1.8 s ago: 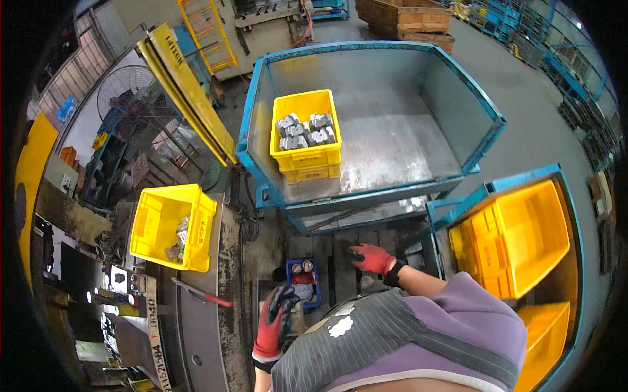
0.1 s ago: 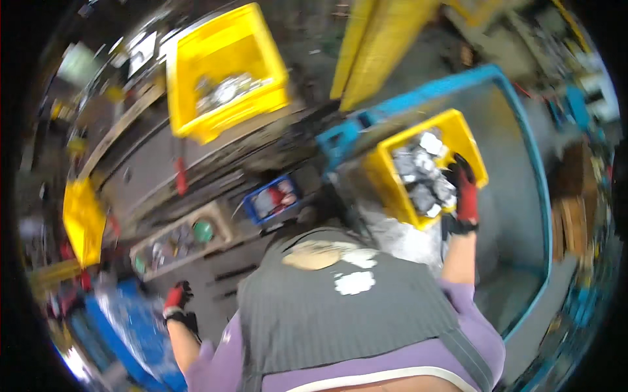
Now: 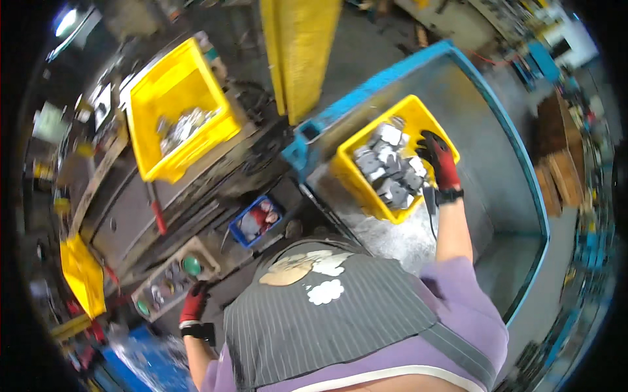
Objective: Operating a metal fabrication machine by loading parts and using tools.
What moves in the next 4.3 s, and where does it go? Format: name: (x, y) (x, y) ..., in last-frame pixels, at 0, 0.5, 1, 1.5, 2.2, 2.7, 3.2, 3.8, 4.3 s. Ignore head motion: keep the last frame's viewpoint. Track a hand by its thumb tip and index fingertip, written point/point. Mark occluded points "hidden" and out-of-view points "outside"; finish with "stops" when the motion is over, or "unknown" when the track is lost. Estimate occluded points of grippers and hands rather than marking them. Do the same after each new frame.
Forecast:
notched metal plate: hidden (397, 130) (409, 131) (426, 132) (399, 158) (398, 153) hidden hidden hidden
left hand: (202, 287)/(203, 282) (287, 239)/(286, 221) (282, 237)/(279, 222) (330, 200)/(334, 172) (382, 162)/(379, 145) (397, 168)/(403, 145) (400, 175)/(405, 149) (396, 180)/(399, 154) (400, 180)/(400, 154)
right hand: (432, 139)/(426, 135) (401, 132)/(402, 122) (401, 132)/(404, 127) (437, 136)/(431, 134) (418, 169)/(418, 156) (412, 140)/(413, 137) (398, 128)/(389, 138) (390, 134)/(383, 145) (394, 133)/(384, 138)

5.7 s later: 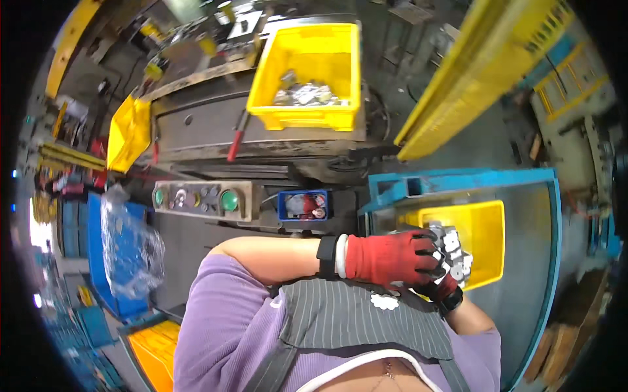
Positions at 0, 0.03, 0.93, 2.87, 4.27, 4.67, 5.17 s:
stack of metal plates: (444, 253) (440, 252) (165, 124) (176, 121) stops
stack of metal plates: hidden hidden hidden (382, 241) (452, 242) (452, 239) (457, 238)
left hand: (401, 289)/(431, 281) (393, 287)/(423, 277) (163, 142)/(159, 127) (160, 137)/(167, 127) (427, 268)/(449, 250) (424, 270)/(442, 251) (430, 267)/(446, 249)
right hand: (406, 262)/(401, 243) (399, 261)/(392, 242) (171, 125)/(168, 123) (186, 134)/(189, 127) (454, 216)/(446, 222) (447, 217)/(439, 223) (454, 216)/(445, 226)

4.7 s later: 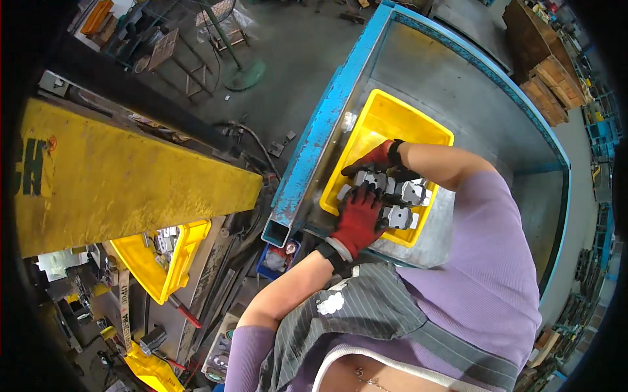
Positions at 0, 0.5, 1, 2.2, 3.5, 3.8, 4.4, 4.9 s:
stack of metal plates: (373, 182) (377, 174) (375, 173) (371, 170) (372, 154) (376, 152) (402, 146) (416, 198)
left hand: (384, 226)/(378, 196) (386, 217)/(381, 189) (391, 219)/(388, 188) (388, 174)/(405, 171) (372, 150)/(393, 145) (353, 149)/(374, 144) (407, 148)/(403, 138) (426, 248)/(391, 175)
right hand: (348, 170)/(351, 175) (354, 160)/(359, 168) (361, 166)/(360, 167) (367, 172)/(352, 163) (369, 152)/(359, 157) (368, 153)/(359, 158) (409, 152)/(394, 128) (425, 222)/(415, 194)

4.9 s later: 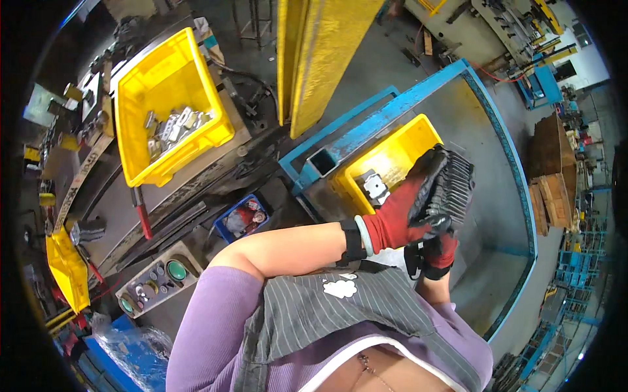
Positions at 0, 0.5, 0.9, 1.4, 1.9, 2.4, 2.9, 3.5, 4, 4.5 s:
red-handled metal tongs: (140, 209) (140, 209) (140, 209) (140, 209) (140, 209) (131, 193) (96, 212) (92, 248) (50, 200) (53, 149)
red-handled metal tongs: (91, 266) (91, 266) (91, 266) (91, 266) (91, 266) (84, 259) (79, 261) (77, 265) (79, 236) (85, 228)
stack of metal plates: (447, 188) (213, 241) (105, 229) (105, 214) (99, 216) stops
notched metal plate: hidden hidden hidden hidden hidden hidden (84, 223) (82, 226) (46, 165) (57, 129)
left hand: (445, 226)/(443, 160) (253, 296)/(190, 217) (115, 223)/(106, 217) (105, 235)/(117, 217) (111, 265)/(114, 249) (103, 267)/(91, 267) (85, 269)/(88, 264) (95, 272)/(93, 266) (97, 255)/(94, 250) (102, 246)/(98, 242)
right hand: (440, 215)/(436, 195) (239, 279)/(224, 189) (109, 231)/(100, 218) (100, 203)/(102, 196) (114, 203)/(107, 182) (149, 223)/(153, 192) (117, 234)/(117, 231) (119, 277)/(112, 256) (71, 228)/(71, 220) (55, 163)/(62, 146)

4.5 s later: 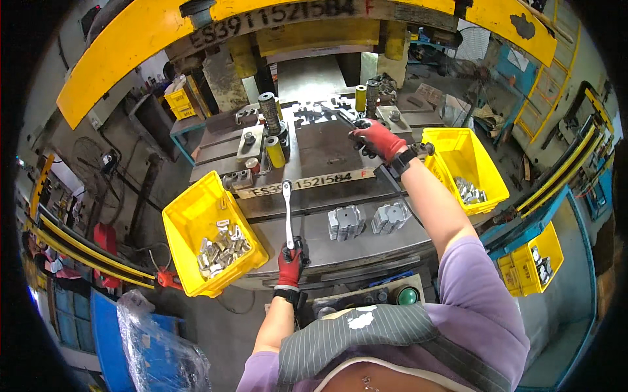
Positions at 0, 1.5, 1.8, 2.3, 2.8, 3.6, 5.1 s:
red-handled metal tongs: (349, 120) hidden hidden hidden (449, 263) (361, 105) (373, 203)
red-handled metal tongs: (289, 220) hidden hidden hidden (254, 323) (310, 153) (284, 142)
notched metal plate: (329, 108) (325, 109) (325, 109) (325, 109) (325, 109) (325, 109) (316, 170)
left hand: (299, 250)/(294, 243) (279, 327)/(276, 326) (286, 325)/(279, 326) (284, 323)/(278, 322) (273, 339)/(263, 331) (305, 184)/(300, 169) (286, 175)/(297, 168)
right hand: (349, 133)/(355, 129) (416, 307)/(418, 301) (415, 302)/(418, 301) (416, 301)/(417, 299) (438, 290)/(445, 279) (374, 138)/(368, 133) (401, 248)/(401, 217)

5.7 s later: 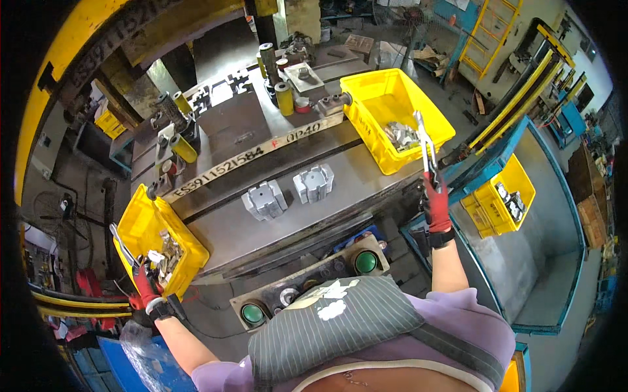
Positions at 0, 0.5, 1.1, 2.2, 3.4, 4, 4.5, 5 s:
red-handled metal tongs: (428, 154) (430, 157) (294, 209) (241, 94) (406, 210) hidden hidden (396, 212)
red-handled metal tongs: (128, 253) (135, 265) (203, 246) (207, 246) (206, 339) hidden hidden (204, 355)
notched metal plate: (263, 194) (263, 194) (249, 184) (211, 94) stops
left hand: (144, 260)/(140, 254) (163, 279)/(157, 275) (232, 275)/(216, 264) (236, 274)/(223, 263) (229, 338)/(224, 337) (253, 320)/(248, 319) (251, 317)/(243, 317) (212, 347)/(214, 342)
right hand: (424, 180)/(428, 171) (425, 192)/(426, 183) (330, 250)/(324, 217) (253, 111)/(257, 100) (397, 236)/(400, 227) (373, 260)/(375, 254) (390, 268)/(390, 261) (391, 241)/(396, 225)

